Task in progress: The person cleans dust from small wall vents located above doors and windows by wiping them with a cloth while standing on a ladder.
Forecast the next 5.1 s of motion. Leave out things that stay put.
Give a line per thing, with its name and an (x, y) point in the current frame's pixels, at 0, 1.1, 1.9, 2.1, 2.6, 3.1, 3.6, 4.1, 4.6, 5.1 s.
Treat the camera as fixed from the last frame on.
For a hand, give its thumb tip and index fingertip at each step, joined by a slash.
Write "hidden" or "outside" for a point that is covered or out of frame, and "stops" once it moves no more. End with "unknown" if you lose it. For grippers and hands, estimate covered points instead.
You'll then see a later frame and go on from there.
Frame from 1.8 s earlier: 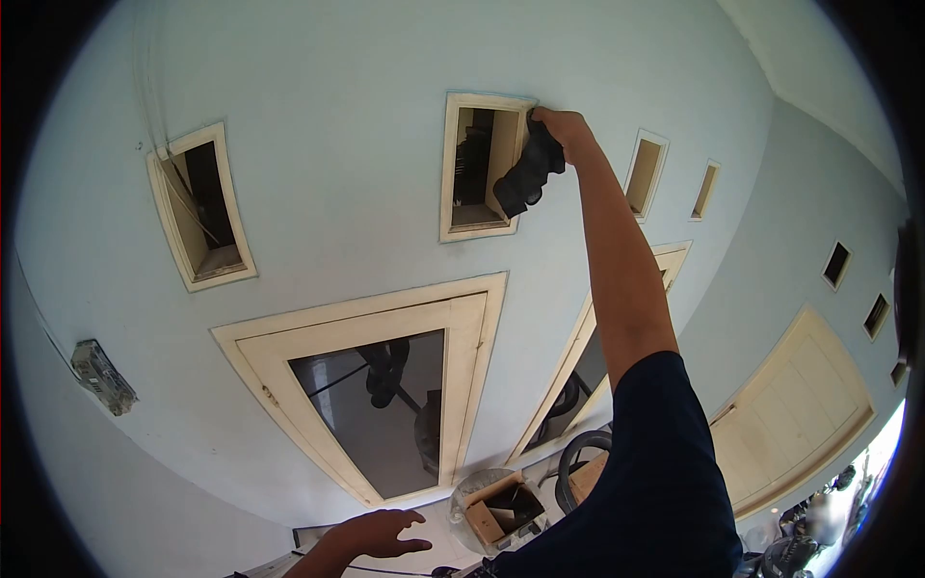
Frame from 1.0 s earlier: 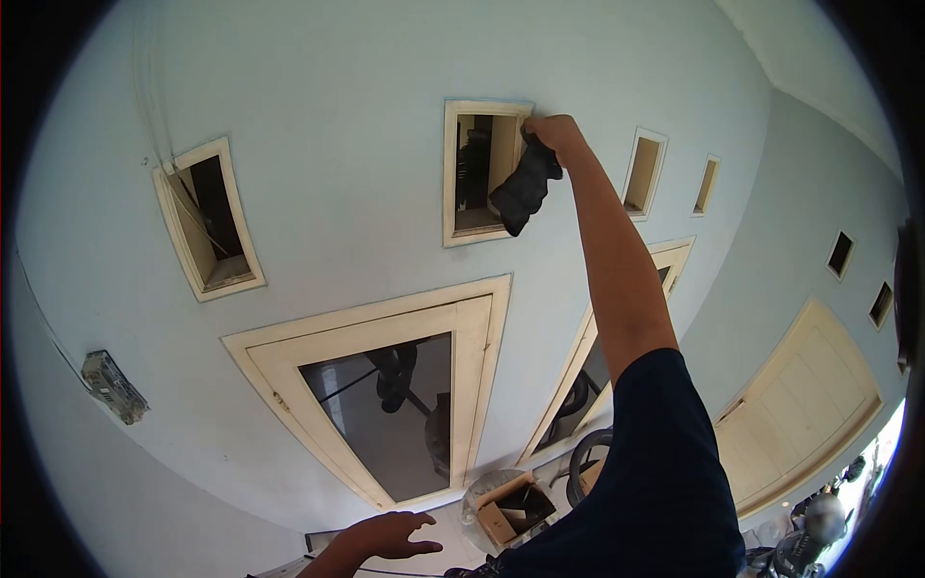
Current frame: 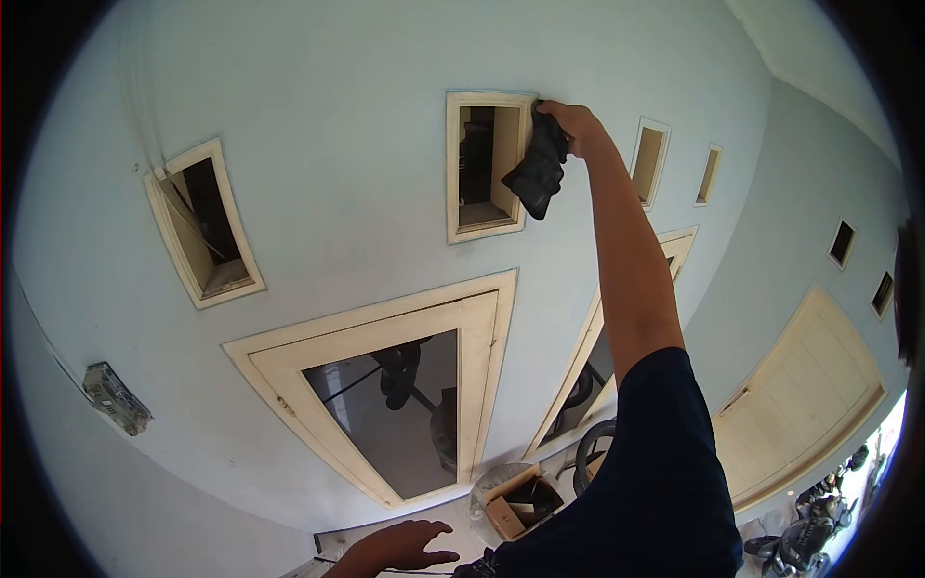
black cleaning cloth: (539, 165) (538, 171) (479, 372) (431, 551) (445, 538) (433, 534) (408, 502) (457, 368) (516, 201) (536, 181)
left hand: (462, 557)/(447, 534) (458, 543)/(444, 528) (428, 506)/(394, 468) (442, 532)/(423, 486) (440, 530)/(431, 525) (436, 520)/(429, 519) (403, 474)/(404, 471) (467, 327)/(460, 325) (532, 150)/(518, 154) (540, 120)/(524, 139)
right hand: (535, 105)/(537, 117) (534, 111)/(545, 123) (472, 384)/(472, 383) (431, 514)/(430, 513) (442, 522)/(441, 528) (448, 518)/(445, 522) (567, 178)/(584, 170) (561, 149)/(593, 143) stops

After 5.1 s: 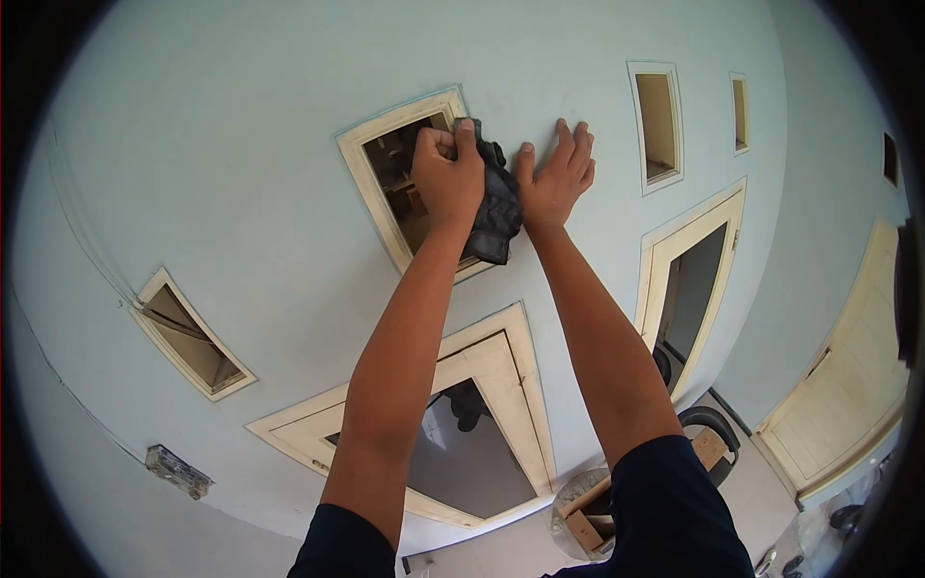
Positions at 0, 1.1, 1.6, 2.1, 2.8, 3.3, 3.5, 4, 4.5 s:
black cleaning cloth: (493, 199) (490, 192) (496, 215) (484, 263) (494, 238) (495, 242) (501, 231) (503, 226) (507, 232)
left hand: (469, 119)/(459, 150) (467, 115)/(455, 158) (480, 147)/(465, 185) (496, 202)/(459, 218) (480, 171)/(466, 196) (482, 171)/(465, 204) (476, 164)/(467, 197) (475, 166)/(471, 201) (479, 167)/(475, 194)

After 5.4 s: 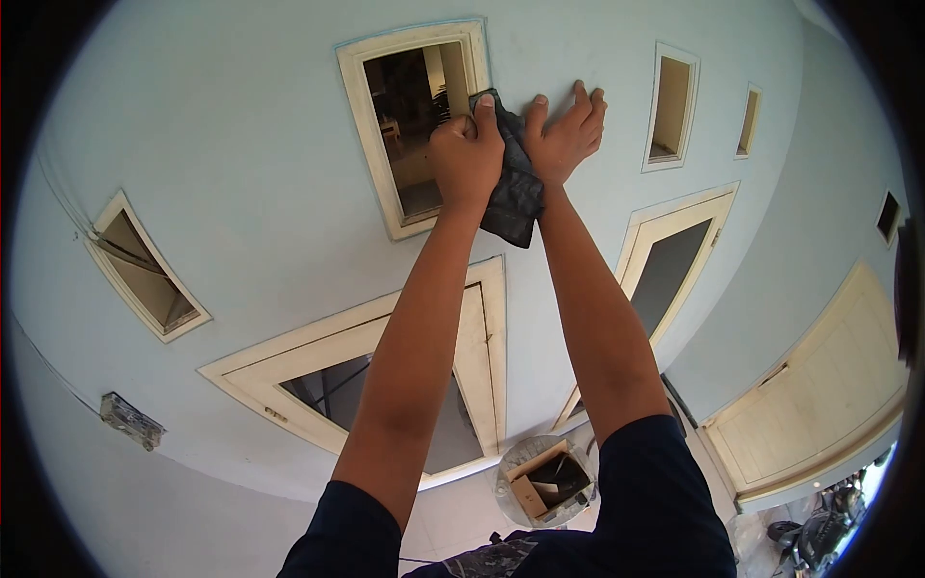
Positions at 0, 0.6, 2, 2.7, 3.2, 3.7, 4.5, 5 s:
black cleaning cloth: (513, 173) (516, 187) (529, 172) (524, 194) (522, 194) (518, 203) (502, 207) (505, 202)
left hand: (490, 104)/(474, 146) (494, 116)/(478, 157) (487, 102)/(466, 91) (489, 113)/(471, 99) (490, 112)/(470, 102) (493, 128)/(473, 109) (496, 140)/(461, 100) (493, 131)/(464, 105)

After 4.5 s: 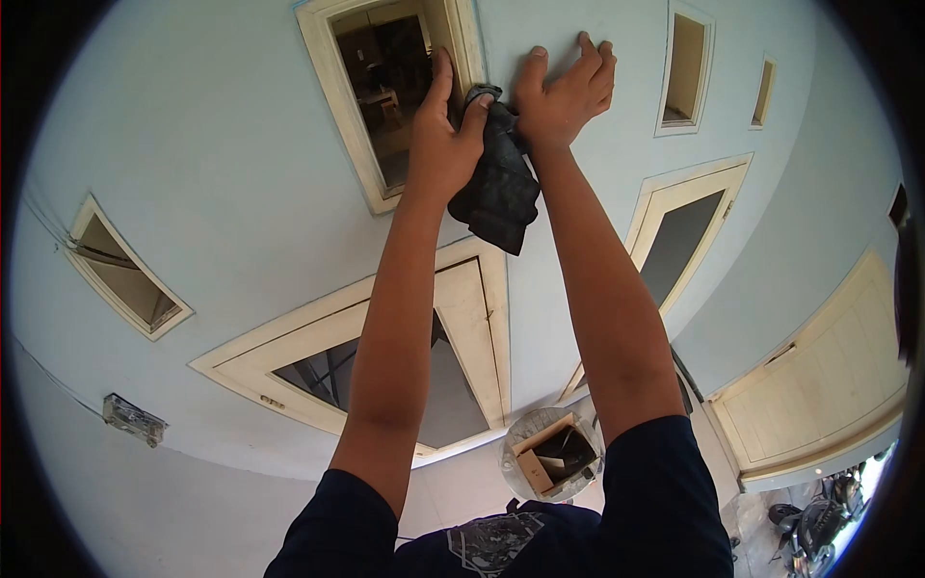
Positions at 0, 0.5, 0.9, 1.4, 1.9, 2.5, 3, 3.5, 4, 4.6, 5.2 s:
black cleaning cloth: (497, 173) (500, 168) (475, 219) (479, 171) (509, 155) (502, 123) (504, 167) (510, 127) (513, 157) (496, 169) (503, 115)
left hand: (488, 97)/(446, 55) (484, 87)/(449, 59) (490, 145)/(445, 62) (473, 93)/(453, 76) (486, 73)/(459, 76) (463, 53)/(443, 67) (485, 98)/(448, 71) (478, 53)/(443, 71) (488, 74)/(451, 80) (486, 88)/(451, 87) (475, 38)/(448, 76)

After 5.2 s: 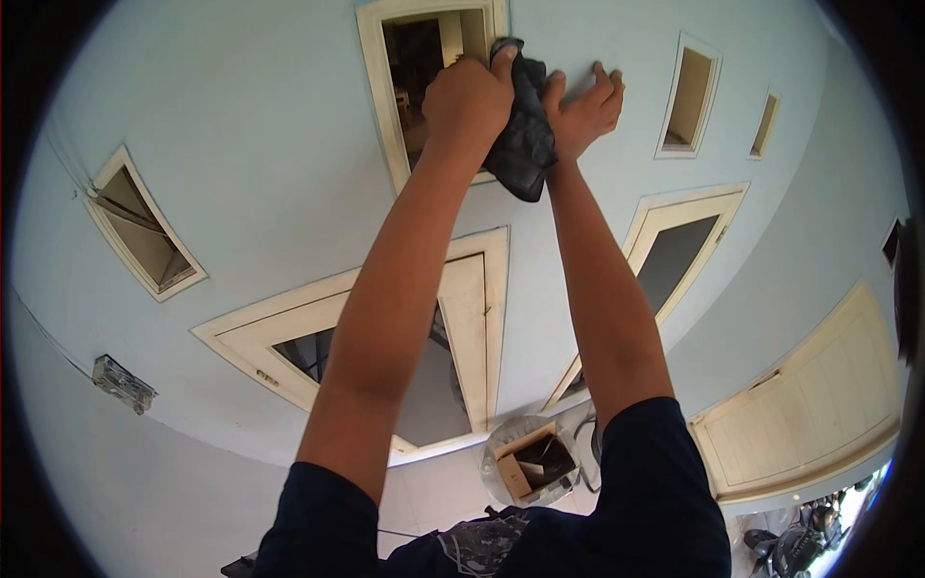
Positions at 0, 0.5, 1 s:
black cleaning cloth: (523, 126) (522, 146) (500, 292)
left hand: (508, 56)/(479, 86) (508, 72)/(488, 66) (454, 254)/(459, 226)

